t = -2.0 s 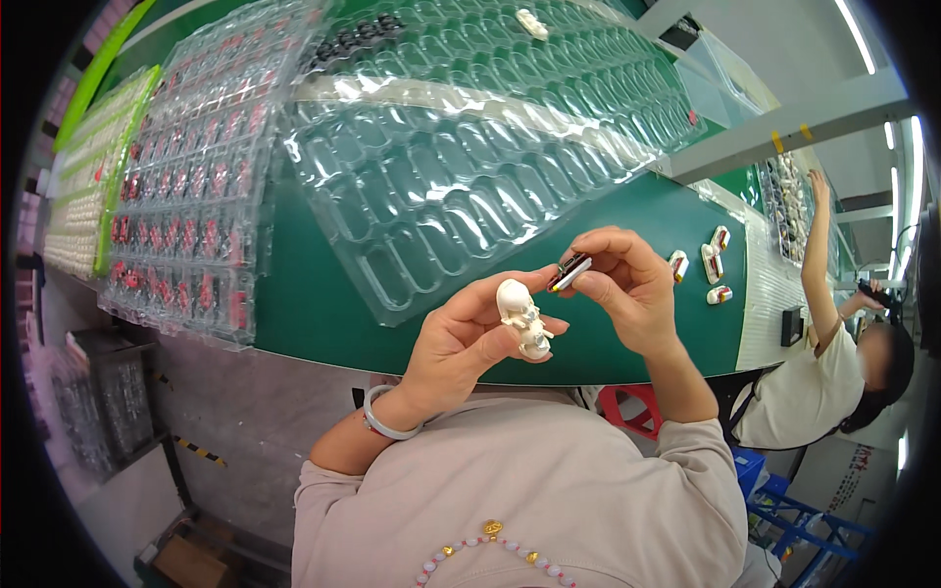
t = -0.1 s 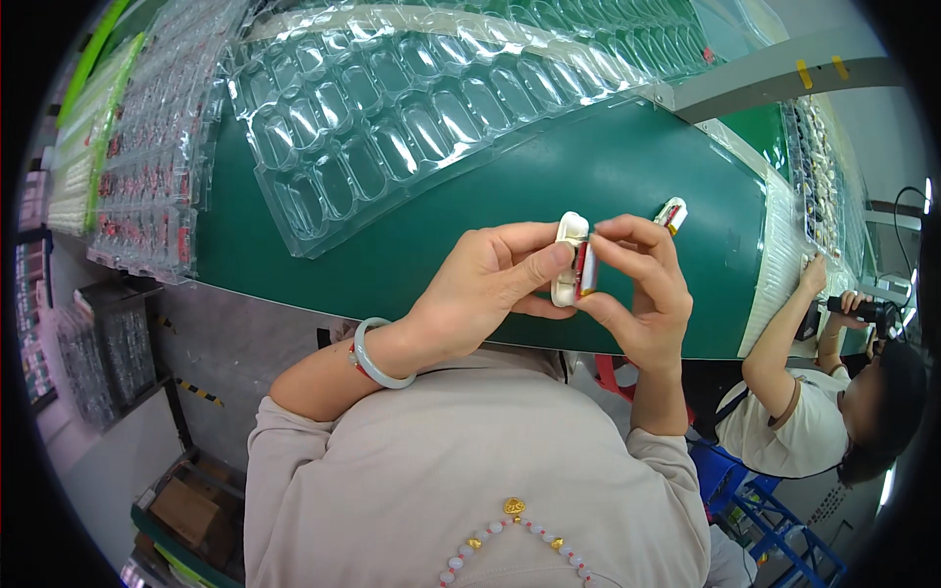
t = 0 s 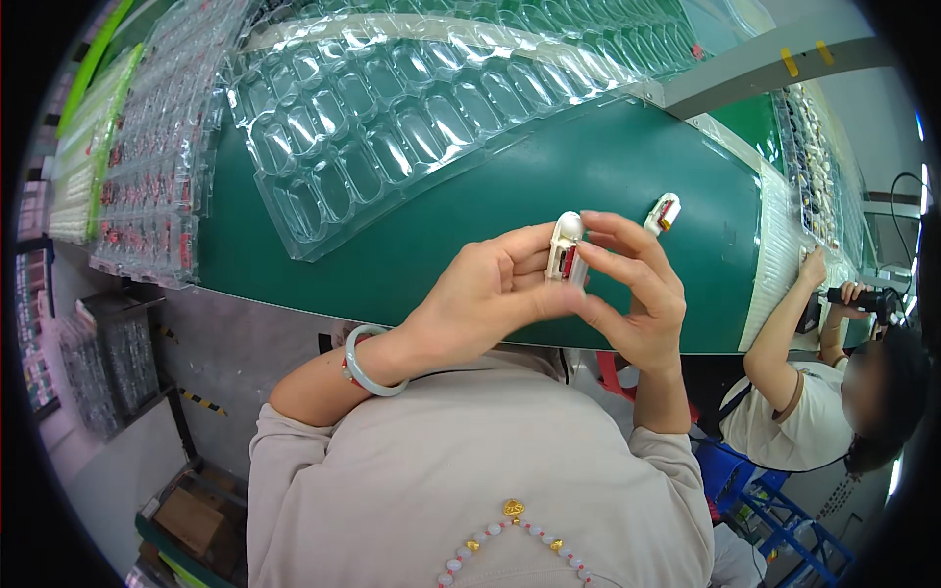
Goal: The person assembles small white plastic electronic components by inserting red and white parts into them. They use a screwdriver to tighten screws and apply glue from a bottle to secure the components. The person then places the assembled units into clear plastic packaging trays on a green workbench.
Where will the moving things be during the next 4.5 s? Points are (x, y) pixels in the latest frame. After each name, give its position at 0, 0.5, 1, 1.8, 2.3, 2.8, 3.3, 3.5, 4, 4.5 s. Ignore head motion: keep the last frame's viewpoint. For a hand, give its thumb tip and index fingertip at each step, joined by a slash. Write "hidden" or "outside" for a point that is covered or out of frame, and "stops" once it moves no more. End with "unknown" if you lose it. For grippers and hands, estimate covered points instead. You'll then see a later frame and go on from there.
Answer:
white plastic housing: (565, 248) (579, 263) (645, 256) (775, 228) (775, 228) (775, 228) (775, 228) (775, 228) (775, 228) hidden
red and silver insert: (572, 263) (582, 280) (658, 266) (785, 222) (785, 222) (785, 222) (785, 222) (785, 222) hidden hidden
assembled white and red unit: (662, 213) (662, 213) (662, 213) (662, 213) (724, 228) (744, 238) stops
left hand: (573, 276)/(586, 239) (596, 319)/(606, 253) (679, 297)/(666, 254) outside outside outside outside outside unknown
right hand: (568, 298)/(581, 251) (561, 319)/(601, 290) (641, 289)/(686, 261) (758, 215)/(793, 217) (700, 237)/(722, 217) (611, 302)/(649, 281) (608, 302)/(652, 279) (610, 303)/(653, 278) (614, 288)/(657, 277) unknown

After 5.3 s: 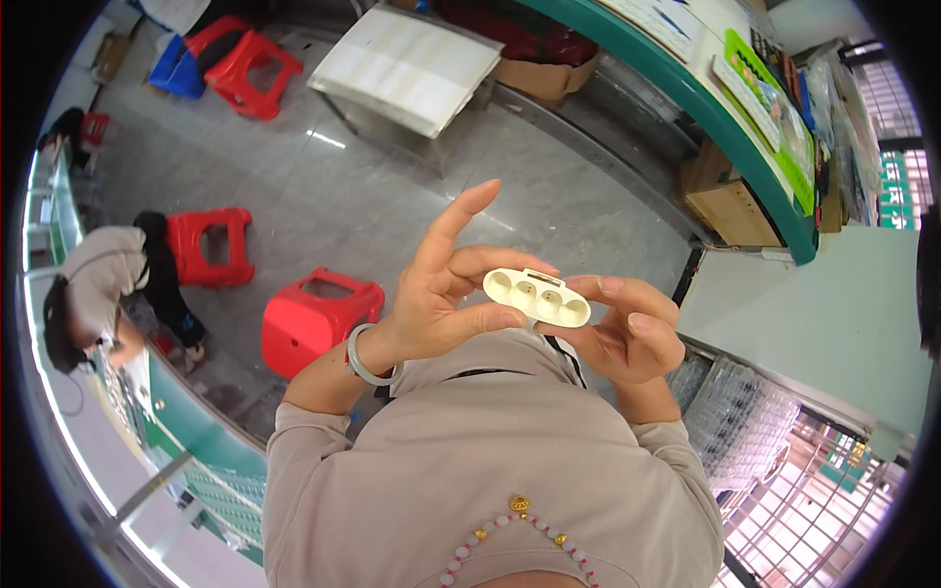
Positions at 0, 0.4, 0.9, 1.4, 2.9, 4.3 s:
white plastic housing: (537, 297) (677, 121) (625, 28) (603, 6) outside outside
clear bottle with green needle tip: hidden outside outside outside (671, 5) outside
left hand: (520, 320)/(483, 175) (674, 132)/(657, 57) (620, 18)/(622, 14) outside (590, 4)/outside (593, 1)/outside
right hand: (543, 326)/(630, 316) (674, 146)/(700, 125) (635, 37)/(631, 40) (611, 17)/(614, 5) (683, 8)/(681, 15) outside

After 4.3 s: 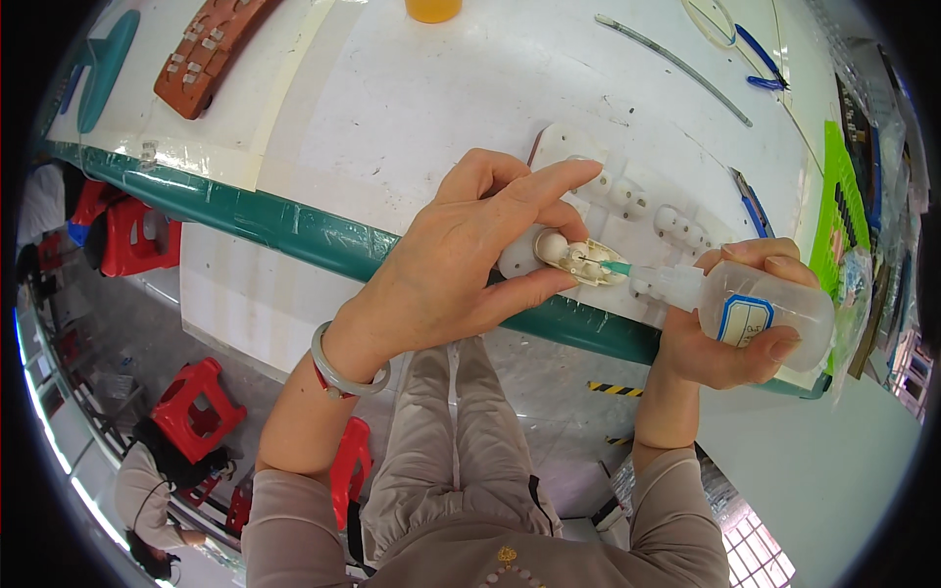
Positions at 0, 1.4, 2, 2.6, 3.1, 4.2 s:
clear bottle with green needle tip: (750, 309) (808, 280) outside outside stops
thin silver metal rod: (669, 59) (669, 59) (669, 59) (705, 90) (692, 95) (476, 262)
left hand: (553, 279)/(600, 170) (557, 284)/(588, 154) (625, 70)/(639, 33) (661, 66)/(655, 55) (670, 103)/(675, 86) (507, 307)/(503, 229)
right hand: (794, 338)/(768, 248) (830, 316)/(817, 239) outside (750, 108)/(754, 55) (700, 115)/(698, 104) (581, 284)/(562, 276)

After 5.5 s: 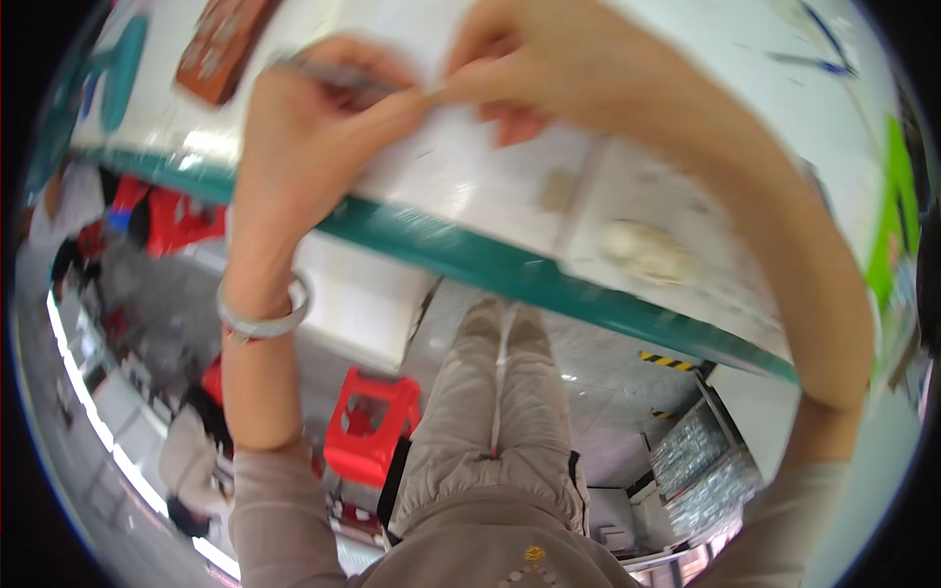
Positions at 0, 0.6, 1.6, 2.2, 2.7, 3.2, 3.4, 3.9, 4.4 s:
thin silver metal rod: (350, 78) (301, 247) (317, 244) (310, 244) (308, 243) (270, 241) (249, 224) (466, 146) (589, 211)
blue utility knife: hidden (847, 214) (412, 206) (407, 211) (392, 206) (679, 227) (816, 135) (820, 156) (842, 193)
left hand: (411, 104)/(393, 95) (347, 200)/(333, 196) (345, 208)/(325, 203) (342, 206)/(321, 204) (343, 207)/(323, 204) (329, 203)/(310, 193) (313, 205)/(300, 194) (532, 183)/(510, 123) (644, 260)/(657, 221)
right hand: (456, 83)/(478, 94) (853, 180)/(852, 167) (397, 235)/(424, 248) (390, 239)/(424, 245) (388, 236)/(414, 239) (620, 226)/(660, 208) (811, 147)/(818, 129) (815, 186)/(832, 146) (694, 292)/(689, 251)

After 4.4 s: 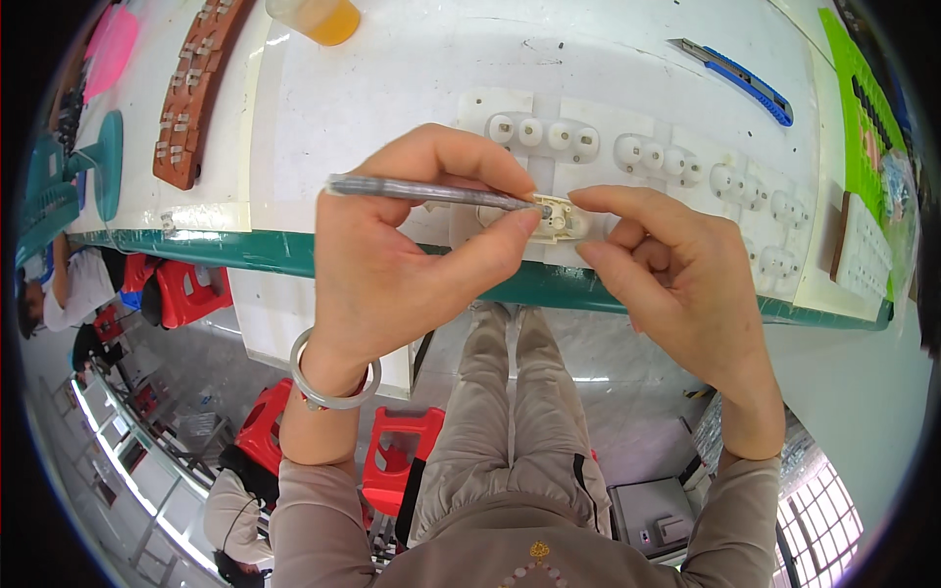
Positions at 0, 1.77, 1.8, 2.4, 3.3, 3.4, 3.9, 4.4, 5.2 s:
thin silver metal rod: (434, 193) (475, 219) (475, 212) (483, 238) (461, 218) (462, 227) (452, 259) (450, 272) (389, 200)
left hand: (515, 224)/(506, 183) (518, 218)/(551, 205) (518, 218)/(550, 204) (517, 224)/(559, 214) (514, 224)/(537, 206) (520, 231)/(540, 208) (505, 227)/(531, 216) (506, 239)/(536, 224) (476, 209)/(458, 172)
right hand: (601, 246)/(583, 206) (574, 215)/(573, 219) stops

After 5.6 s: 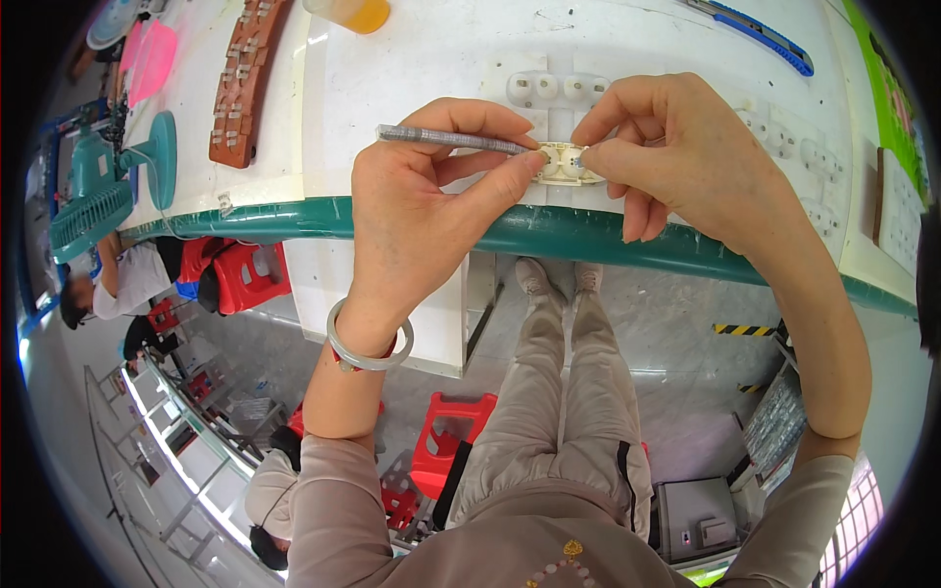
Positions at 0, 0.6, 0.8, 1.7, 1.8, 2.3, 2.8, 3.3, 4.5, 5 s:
thin silver metal rod: (456, 140) (456, 172) (461, 172) (384, 86) (477, 11) outside outside stops
bottle of amber glue: (350, 12) (350, 12) (350, 12) (350, 12) (350, 12) (350, 12) (350, 12) (350, 12) (821, 92) (765, 85)
left hand: (528, 165)/(515, 131) (523, 166)/(514, 147) (523, 166)/(518, 147) (459, 76)/(450, 61) (521, 11)/outside outside (533, 208)/(524, 172) (523, 210)/(553, 187) stops
right hand: (612, 158)/(606, 165) (595, 149)/(587, 133) (569, 155)/(565, 139) (569, 152)/(575, 156) (560, 154)/(566, 159) (565, 159)/(571, 159) (581, 156)/(582, 154) (579, 163)/(581, 160) (864, 80)/(813, 38) (809, 80)/(752, 44)

